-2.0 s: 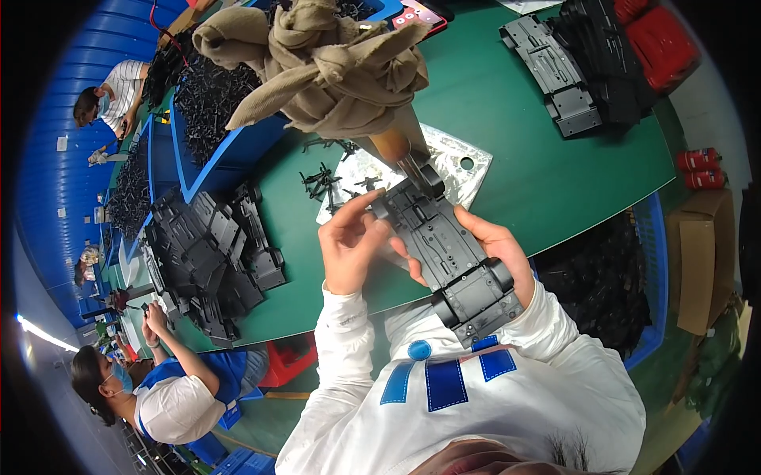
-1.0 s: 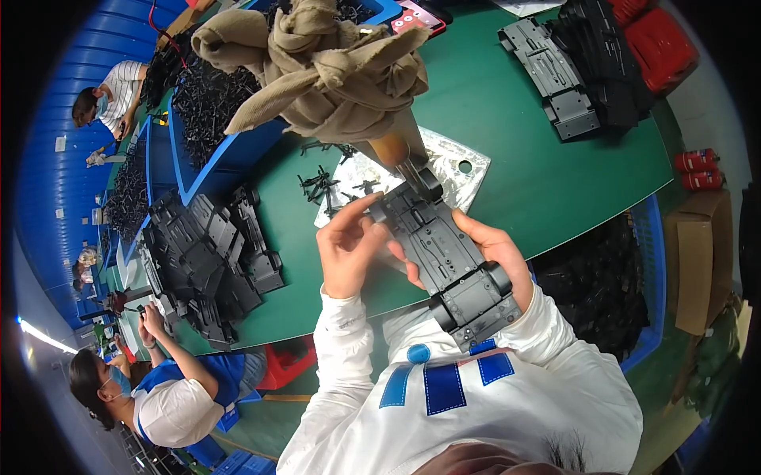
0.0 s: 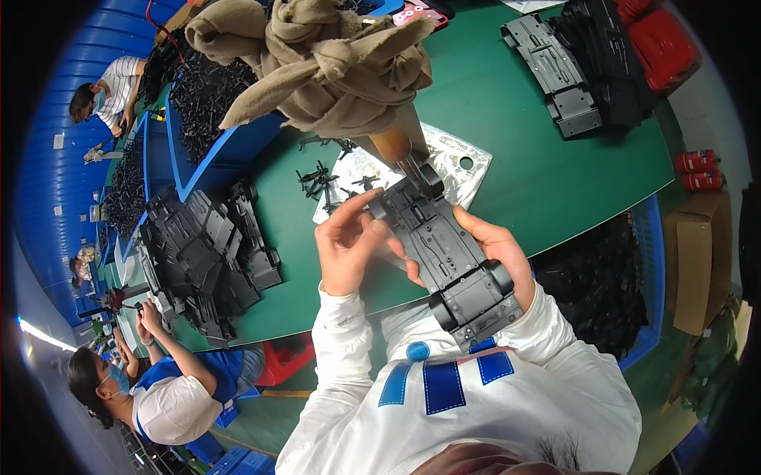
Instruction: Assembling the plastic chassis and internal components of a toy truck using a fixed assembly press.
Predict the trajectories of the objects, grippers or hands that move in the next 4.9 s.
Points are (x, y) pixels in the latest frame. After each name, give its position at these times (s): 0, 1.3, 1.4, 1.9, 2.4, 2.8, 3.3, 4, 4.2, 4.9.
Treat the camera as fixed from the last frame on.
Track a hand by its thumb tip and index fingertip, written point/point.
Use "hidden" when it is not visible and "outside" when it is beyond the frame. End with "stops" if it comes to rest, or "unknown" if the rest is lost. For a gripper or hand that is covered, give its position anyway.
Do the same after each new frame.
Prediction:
black plastic toy truck chassis: (446, 254) (446, 256) (446, 256) (444, 255) (442, 255) (445, 255) (455, 247) (470, 240) stops
left hand: (380, 223)/(377, 194) (382, 228)/(378, 194) (382, 228)/(378, 194) (380, 227)/(376, 194) (379, 228)/(376, 195) (382, 230)/(377, 197) (401, 225)/(391, 190) (414, 212)/(402, 179) stops
right hand: (459, 207)/(408, 216) (460, 207)/(408, 220) (460, 208)/(408, 220) (459, 207)/(407, 219) (457, 209)/(405, 221) (460, 210)/(408, 220) (474, 204)/(425, 212) (487, 192)/(437, 203) stops

